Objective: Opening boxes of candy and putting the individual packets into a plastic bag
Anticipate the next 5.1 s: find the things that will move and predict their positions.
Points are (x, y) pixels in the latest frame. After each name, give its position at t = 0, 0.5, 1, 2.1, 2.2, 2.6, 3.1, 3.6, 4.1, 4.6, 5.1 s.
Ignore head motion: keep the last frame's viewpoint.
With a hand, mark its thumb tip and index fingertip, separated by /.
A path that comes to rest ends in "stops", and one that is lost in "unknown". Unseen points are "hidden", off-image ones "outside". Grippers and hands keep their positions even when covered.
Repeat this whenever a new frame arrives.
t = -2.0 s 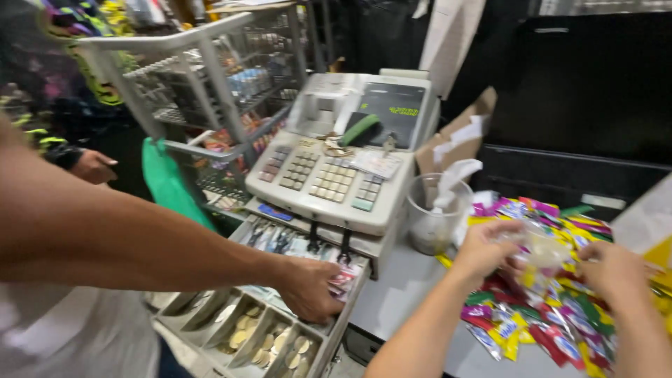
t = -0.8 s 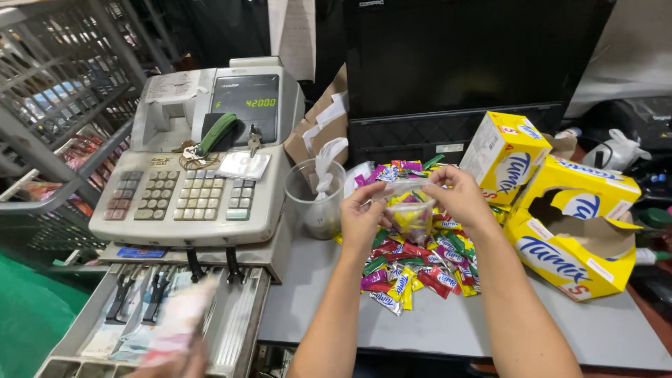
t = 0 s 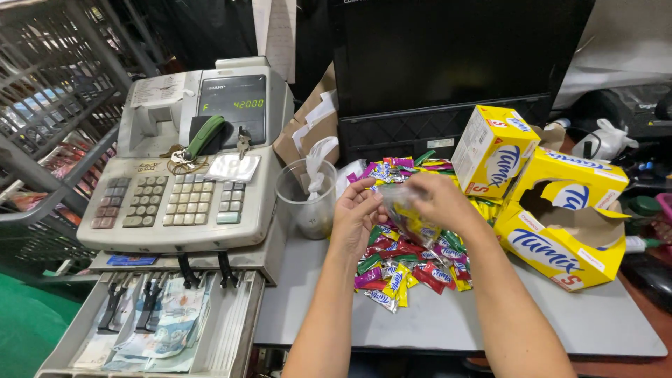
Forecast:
knotted clear plastic bag of candy: (407, 213) (385, 199) (362, 186) (401, 215) (407, 224) (411, 230) (411, 232) (402, 219) (402, 221) (428, 236) (320, 243)
left hand: (382, 196)/(374, 181) (368, 185)/(430, 204) (364, 188)/(379, 190) (388, 210)/(394, 203) (389, 206)/(401, 201) (397, 208)/(412, 196) (397, 210)/(403, 203) (402, 210)/(399, 212) (406, 203)/(403, 200) (428, 225)/(427, 226) (314, 245)/(314, 243)
right hand: (414, 203)/(405, 191) (391, 195)/(392, 196) (404, 173)/(399, 195) (402, 209)/(405, 208) (406, 205)/(404, 201) (405, 204)/(407, 191) (403, 213)/(415, 196) (402, 210)/(404, 201) (405, 203)/(403, 204) (439, 187)/(437, 192) (386, 222)/(381, 217)

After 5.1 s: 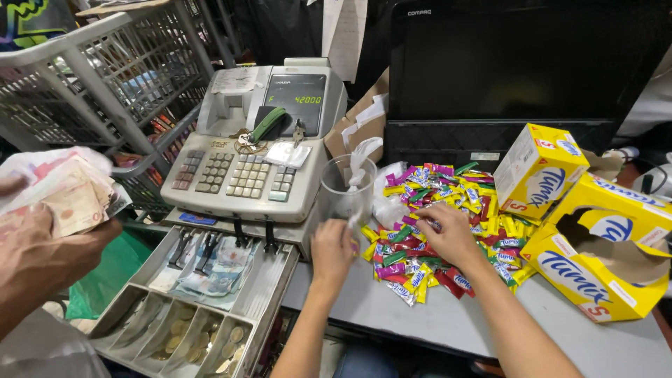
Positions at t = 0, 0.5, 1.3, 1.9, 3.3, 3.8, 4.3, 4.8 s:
knotted clear plastic bag of candy: (354, 231) (337, 241) stops
open clear plastic bag: hidden hidden (401, 214) (409, 212) (442, 201) (443, 215) (453, 236) (451, 236)
left hand: (348, 231)/(349, 230) (406, 223)/(399, 208) (398, 210)/(396, 213) (397, 218)/(401, 213) (437, 226)/(434, 171) (406, 194)/(412, 198) (415, 204)/(411, 184) (431, 239)/(436, 202)
right hand: (418, 221)/(414, 216) (418, 229)/(407, 211) (407, 209)/(408, 208) (418, 207)/(417, 208) (467, 187)/(468, 181) (467, 203)/(468, 199) (468, 216)/(470, 213) (460, 214)/(459, 216)

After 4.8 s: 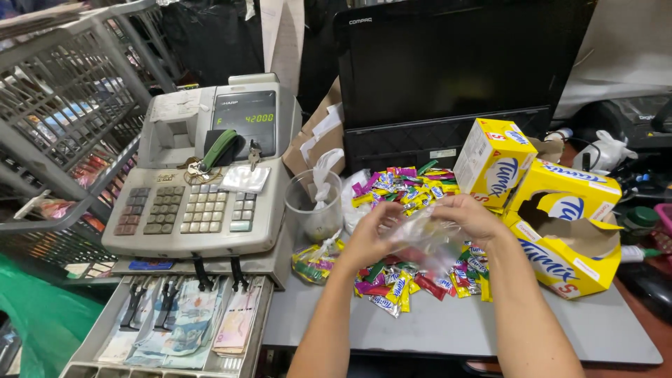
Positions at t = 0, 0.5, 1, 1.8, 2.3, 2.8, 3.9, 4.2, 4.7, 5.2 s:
open clear plastic bag: (425, 237) (412, 220) (412, 218) (404, 229) (395, 232) (398, 234) (405, 226) (415, 237) (419, 227) (429, 251)
yellow candy packet: hidden hidden hidden hidden hidden hidden hidden (444, 190) (426, 194) (423, 211)
left hand: (407, 243)/(406, 206) (374, 207)/(367, 190) (383, 209)/(370, 195) (393, 207)/(382, 206) (403, 213)/(377, 222) (390, 210)/(380, 219) (375, 209)/(394, 200) (400, 214)/(399, 208) (411, 228)/(411, 201) (417, 232)/(422, 204)
right hand: (430, 213)/(430, 215) (444, 200)/(441, 188) (445, 197)/(446, 176) (411, 211)/(417, 187) (391, 220)/(397, 201) (401, 212)/(411, 193) (446, 217)/(437, 212) (452, 198)/(443, 190) (439, 194)/(428, 182) (423, 201)/(414, 193)

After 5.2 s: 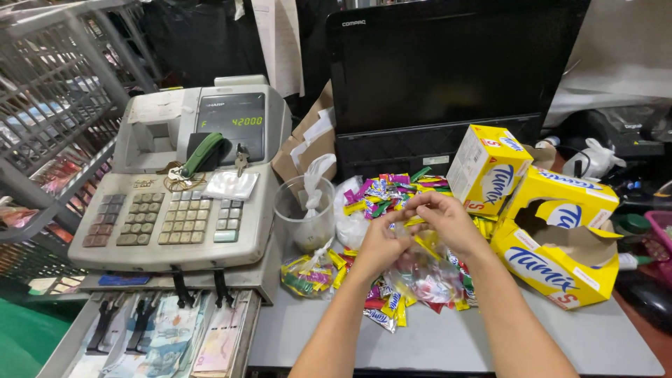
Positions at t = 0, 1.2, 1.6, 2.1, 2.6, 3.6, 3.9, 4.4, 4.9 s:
open clear plastic bag: (422, 262) (405, 248) (403, 252) (401, 253) (400, 253) (399, 221) (398, 220) (404, 231) (407, 230)
yellow and red candy packets: hidden hidden hidden hidden hidden hidden hidden (453, 178) (413, 217)
left hand: (410, 243)/(414, 214) (395, 227)/(389, 199) (407, 231)/(399, 195) (402, 228)/(393, 194) (403, 230)/(397, 196) (386, 216)/(380, 188) (387, 216)/(381, 188) (400, 227)/(392, 196) (397, 227)/(388, 195)
right hand: (416, 210)/(407, 203) (425, 210)/(435, 190) (406, 216)/(398, 211) (425, 243)/(427, 235) (417, 236)/(397, 221) (422, 236)/(425, 207) (426, 226)/(422, 213) (448, 182)/(433, 186) (424, 202)/(428, 178)

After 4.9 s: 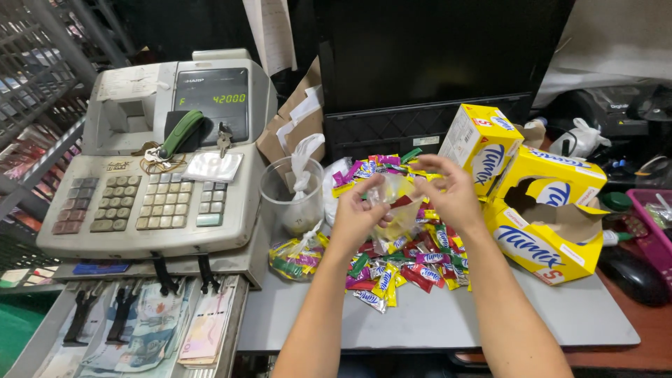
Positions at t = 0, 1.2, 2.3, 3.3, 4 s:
left hand: (387, 207)/(378, 175) (396, 208)/(388, 178) (402, 209)/(392, 170) (390, 200)/(379, 166) (398, 210)/(390, 174)
right hand: (414, 182)/(419, 157) (421, 176)/(422, 160) (403, 192)/(403, 176) (434, 245)/(431, 224) (430, 180)/(446, 178)

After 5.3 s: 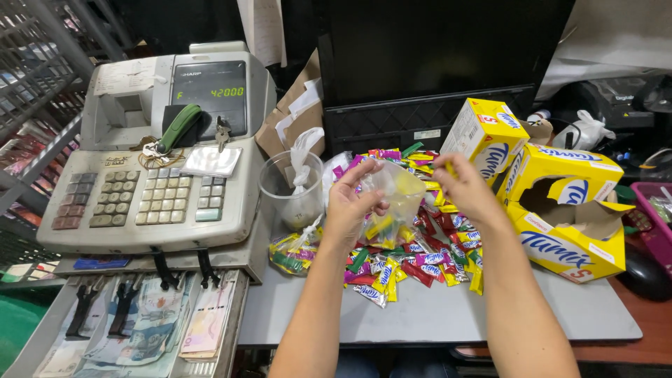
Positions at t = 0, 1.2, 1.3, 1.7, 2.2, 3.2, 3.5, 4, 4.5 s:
right hand: (439, 176)/(434, 164) (421, 207)/(430, 189) (417, 221)/(426, 197) (423, 214)/(419, 204) (444, 173)/(452, 162) (408, 188)/(400, 182) (428, 227)/(438, 207) (412, 237)/(430, 217) (432, 219)/(424, 220)

